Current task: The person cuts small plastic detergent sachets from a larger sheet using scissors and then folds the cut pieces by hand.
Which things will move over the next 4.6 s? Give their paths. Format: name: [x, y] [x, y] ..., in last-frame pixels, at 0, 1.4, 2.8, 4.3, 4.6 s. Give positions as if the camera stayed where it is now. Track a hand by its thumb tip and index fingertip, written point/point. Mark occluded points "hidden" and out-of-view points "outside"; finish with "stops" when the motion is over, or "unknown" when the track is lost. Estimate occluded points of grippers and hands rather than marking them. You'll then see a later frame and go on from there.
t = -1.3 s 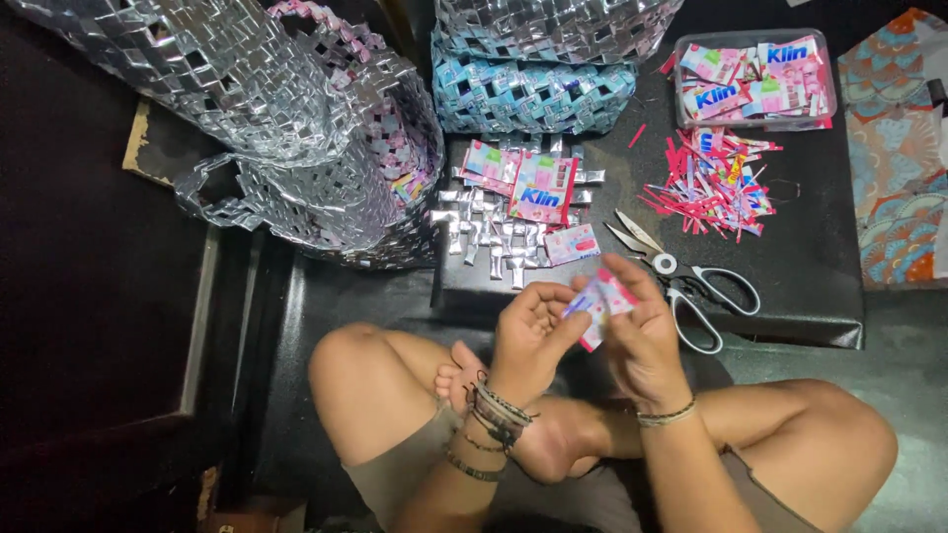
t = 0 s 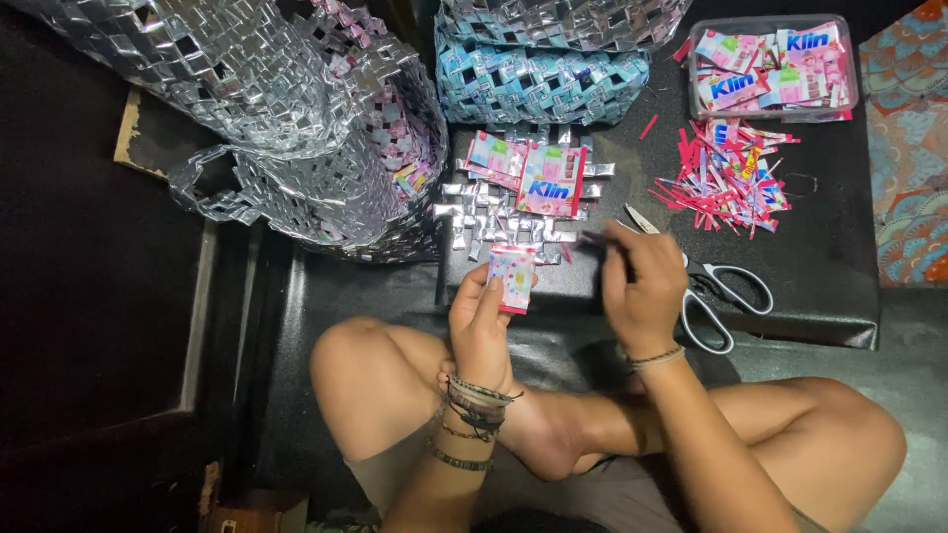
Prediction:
pink cut sachet pieces: [511, 278] [576, 284] [577, 288] [599, 341] [602, 338]
pale pink and blue sachet piece: hidden [620, 265] [674, 289] hidden hidden
left hand: [494, 278]/[502, 264] [570, 285]/[572, 276] [567, 292]/[568, 283] [573, 314]/[600, 322] [573, 316]/[601, 322]
right hand: [617, 246]/[606, 225] [621, 269]/[618, 288] [677, 290]/[680, 286] [624, 324]/[616, 306] [619, 322]/[615, 296]

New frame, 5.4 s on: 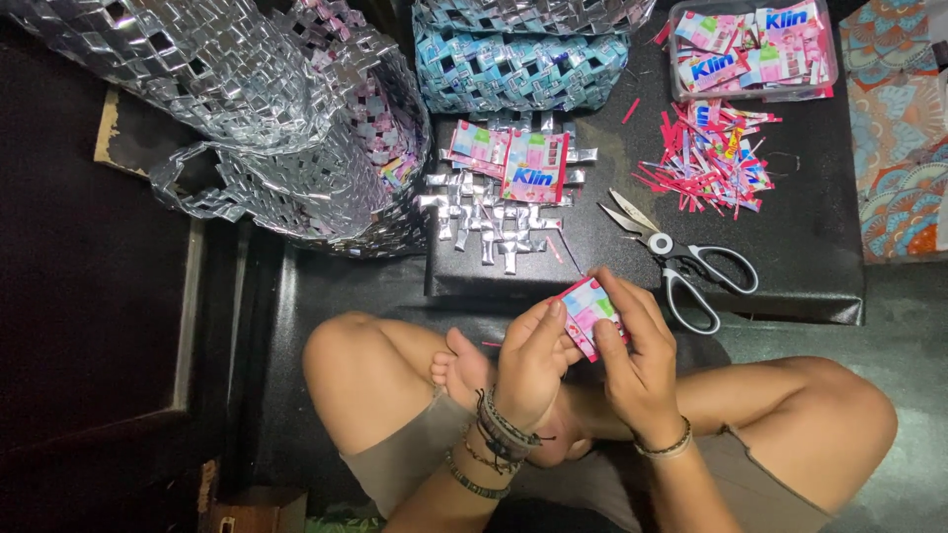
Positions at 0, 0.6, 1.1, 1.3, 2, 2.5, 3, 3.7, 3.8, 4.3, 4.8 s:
pink cut sachet pieces: [590, 315] [579, 310] [566, 301] [564, 301] [571, 307] [573, 311] [564, 303] [560, 300] [559, 300] [564, 301] [566, 304]
left hand: [558, 299]/[584, 302] [545, 284]/[576, 283] [523, 293]/[554, 276] [529, 301]/[556, 271] [536, 296]/[564, 285] [540, 297]/[570, 292] [527, 295]/[559, 276] [519, 294]/[543, 258] stops
right hand: [600, 323]/[601, 275] [598, 319]/[606, 273] [591, 328]/[597, 288] [587, 336]/[595, 293] [583, 328]/[587, 281] [582, 329]/[585, 280] [609, 334]/[604, 283] [595, 339]/[590, 291] [595, 340]/[588, 291] [570, 337]/[597, 281] [553, 333]/[591, 283]

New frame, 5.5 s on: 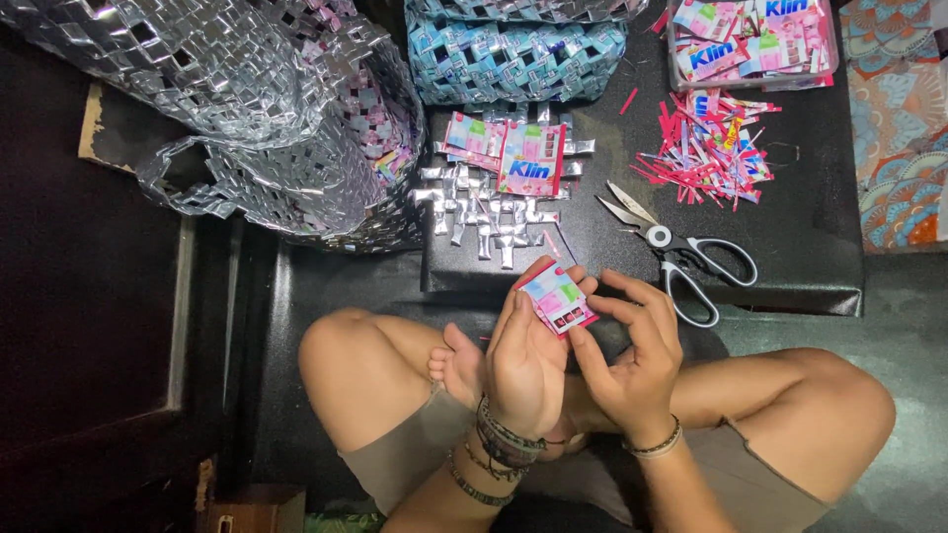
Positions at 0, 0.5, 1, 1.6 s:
right hand: [572, 328]/[593, 304] [571, 328]/[584, 307] [582, 320]/[587, 320] [598, 314]/[611, 301]

